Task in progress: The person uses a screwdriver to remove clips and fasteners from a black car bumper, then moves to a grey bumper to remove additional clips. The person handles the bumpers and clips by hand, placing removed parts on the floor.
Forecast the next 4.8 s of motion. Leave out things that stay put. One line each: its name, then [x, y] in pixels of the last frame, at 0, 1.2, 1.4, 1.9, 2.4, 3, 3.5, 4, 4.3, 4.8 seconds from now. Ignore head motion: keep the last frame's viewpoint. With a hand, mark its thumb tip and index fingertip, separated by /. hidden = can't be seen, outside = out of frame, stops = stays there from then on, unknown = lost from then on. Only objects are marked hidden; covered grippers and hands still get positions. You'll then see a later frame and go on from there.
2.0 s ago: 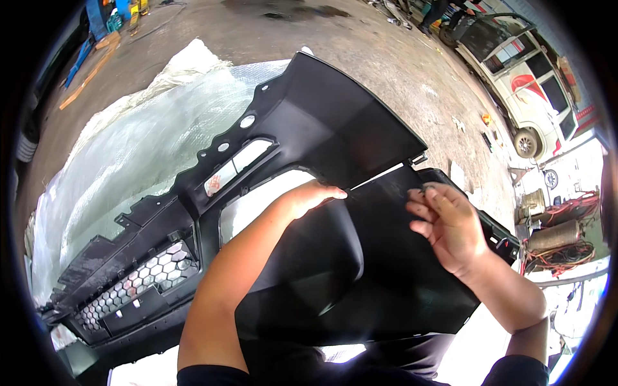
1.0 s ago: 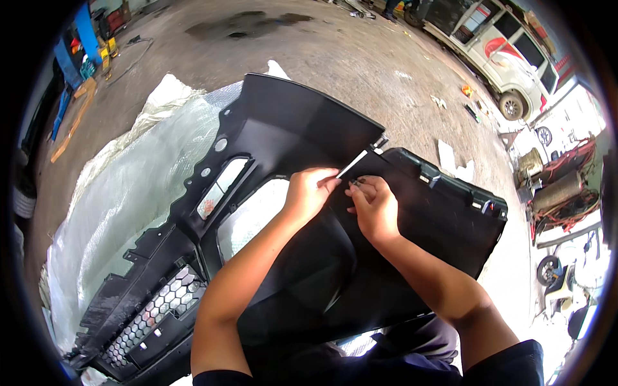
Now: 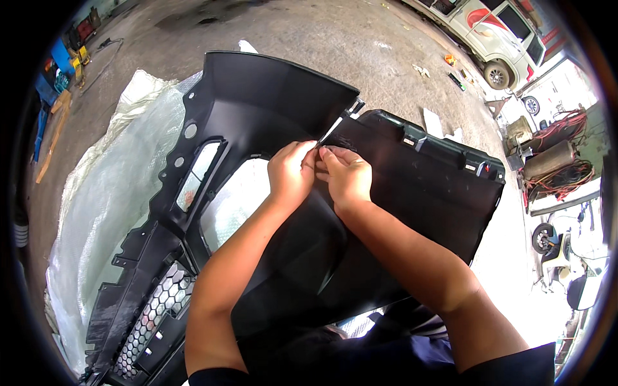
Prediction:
black plastic car bumper: [299, 224] [303, 222] [301, 223] [303, 223] [303, 221] [302, 219] [304, 220] [332, 222] stops
small metal clip: [320, 149] [321, 147] [319, 148] [319, 145] [319, 143] [318, 143] [321, 149] [356, 175] [391, 205] [335, 194]
small dark fastener: hidden hidden hidden hidden hidden hidden hidden [364, 176] [417, 202] hidden
left hand: [313, 150]/[313, 142] [312, 148]/[312, 138] [312, 149]/[312, 138] [311, 148]/[312, 137] [310, 148]/[310, 138] [310, 148]/[310, 138] [314, 149]/[315, 140] [355, 199]/[362, 163] [388, 220]/[392, 191] [329, 198]/[333, 189]
right hand: [324, 150]/[322, 150] [324, 150]/[323, 149] [321, 154]/[325, 151] [321, 149]/[322, 148] [320, 148]/[325, 143] [319, 150]/[325, 145] [324, 152]/[327, 149] [361, 183]/[363, 173] [424, 214]/[420, 194] [433, 218]/[433, 217]

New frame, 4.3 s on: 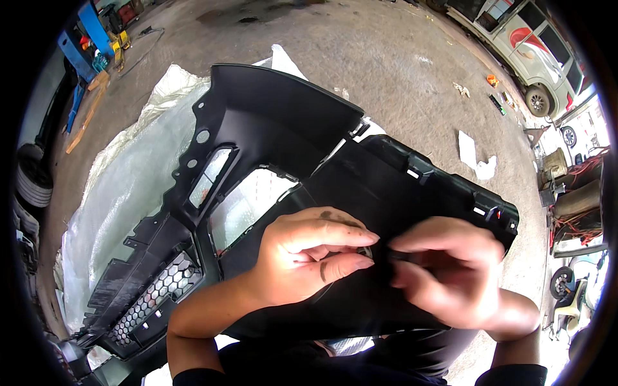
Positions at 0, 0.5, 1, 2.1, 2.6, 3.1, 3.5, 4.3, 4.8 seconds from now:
black plastic car bumper: [323, 193] [323, 193] [323, 193] [307, 240] [299, 246] [306, 240] [292, 242] [303, 245] [305, 241]
small metal clip: [367, 252] [331, 221] [267, 192] [326, 166] [323, 165] [316, 159] [243, 144] [319, 152] [319, 156]
left hand: [362, 266]/[370, 237] [324, 224]/[329, 215] [263, 190]/[265, 182] [326, 171]/[323, 166] [320, 169]/[318, 164] [311, 163]/[310, 156] [243, 146]/[237, 143] [318, 156]/[314, 153] [319, 159]/[313, 156]
right hand: [401, 270]/[400, 247] [449, 252]/[450, 251] [458, 267]/[461, 266] [342, 141]/[334, 133] [333, 141]/[328, 144] [326, 144]/[325, 139] [329, 140]/[325, 132] [325, 143]/[325, 138] [329, 138]/[333, 139]

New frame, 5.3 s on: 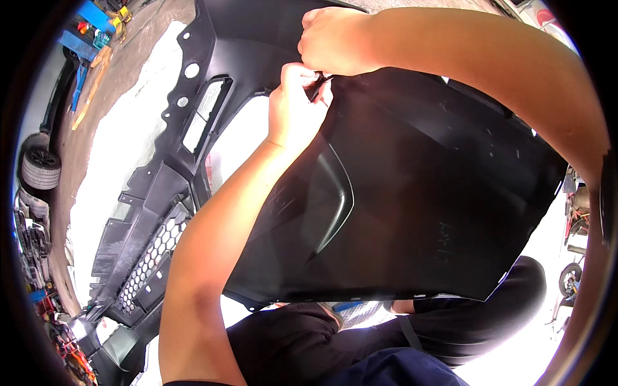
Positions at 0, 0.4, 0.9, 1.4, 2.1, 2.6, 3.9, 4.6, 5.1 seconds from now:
black plastic car bumper: [307, 183] [309, 184] [307, 180] [309, 179] [310, 167] [310, 167] [326, 187] [329, 195] [326, 196]
small dark fastener: hidden hidden hidden hidden hidden [473, 252] [338, 77] [337, 81] hidden
left hand: [327, 84]/[308, 73] [327, 85]/[310, 75] [326, 85]/[319, 76] [328, 76]/[324, 70] [298, 85]/[292, 78] [261, 94]/[258, 80] [337, 102]/[332, 81] [350, 102]/[340, 84] [355, 94]/[339, 80]
right hand: [333, 63]/[339, 60] [337, 63]/[340, 63] [341, 67]/[342, 65] [367, 51]/[368, 47] [486, 271]/[488, 268] [467, 258]/[472, 255] [359, 83]/[366, 81] [351, 84]/[352, 83] [339, 79]/[335, 61]

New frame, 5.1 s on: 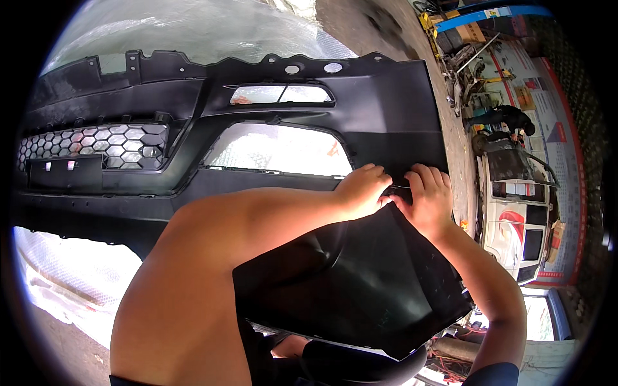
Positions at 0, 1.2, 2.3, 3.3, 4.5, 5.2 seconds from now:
black plastic car bumper: [309, 243] [318, 230] [312, 229] [297, 226] [316, 233] [314, 228]
right hand: [399, 192]/[410, 184] [411, 203]/[415, 202] [396, 191]/[401, 187] [466, 259]/[462, 262] [479, 286]/[469, 274] [476, 288]/[466, 276]

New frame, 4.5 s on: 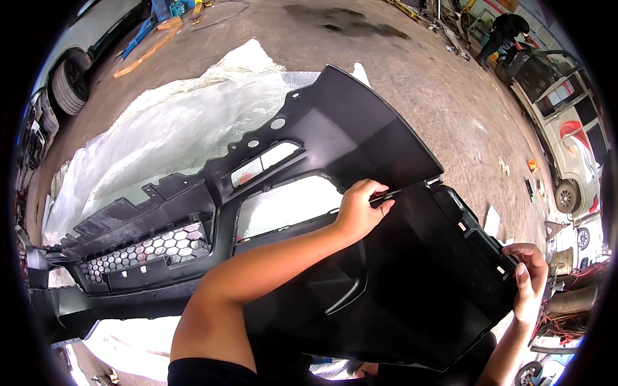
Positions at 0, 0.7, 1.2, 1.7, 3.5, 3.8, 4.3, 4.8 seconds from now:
black plastic car bumper: [333, 265] [329, 263] [329, 248] [347, 252] [357, 266] [358, 265] [347, 284] [334, 264]
left hand: [390, 200]/[385, 189] [386, 200]/[385, 188] [386, 203]/[384, 193] [385, 205]/[385, 194] [372, 198]/[375, 189] [372, 198]/[374, 189] [381, 224]/[379, 187] [385, 193]/[386, 182]
right hand: [521, 266]/[512, 249] [519, 269]/[510, 254] [514, 271]/[508, 256] [506, 273]/[504, 263] [500, 276]/[504, 262] [499, 273]/[501, 261] [503, 274]/[505, 262] [521, 271]/[517, 252]

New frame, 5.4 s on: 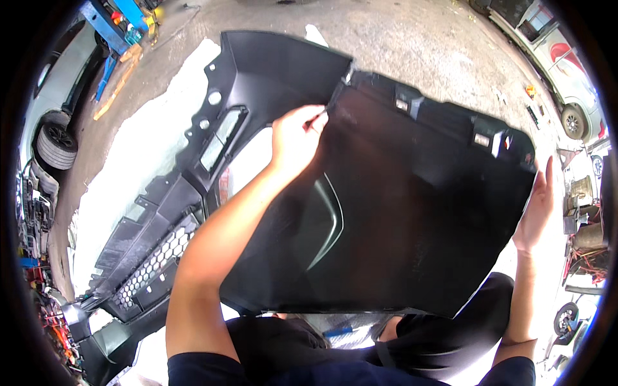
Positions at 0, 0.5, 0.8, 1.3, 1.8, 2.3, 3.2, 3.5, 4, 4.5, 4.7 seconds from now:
black plastic car bumper: [299, 198] [302, 199] [298, 195] [294, 191] [292, 213] [288, 230] [284, 205] [284, 205] [282, 204] [289, 201] [298, 197]
left hand: [323, 116]/[322, 109] [339, 107]/[342, 96] [352, 98]/[358, 75] [362, 101]/[368, 85] [373, 108]/[375, 81] [352, 146]/[327, 107] [296, 129]/[301, 138] [281, 116]/[292, 124] [282, 117]/[274, 126] [360, 102]/[364, 79] [364, 100]/[369, 80]
right hand: [553, 169]/[536, 140] [512, 173]/[503, 142] [514, 165]/[501, 144] [515, 167]/[500, 149] [518, 174]/[503, 154] [555, 172]/[517, 133] [536, 134]/[499, 127] [538, 137]/[502, 129] [537, 134]/[500, 131] [404, 94]/[417, 84] [377, 102]/[393, 102]

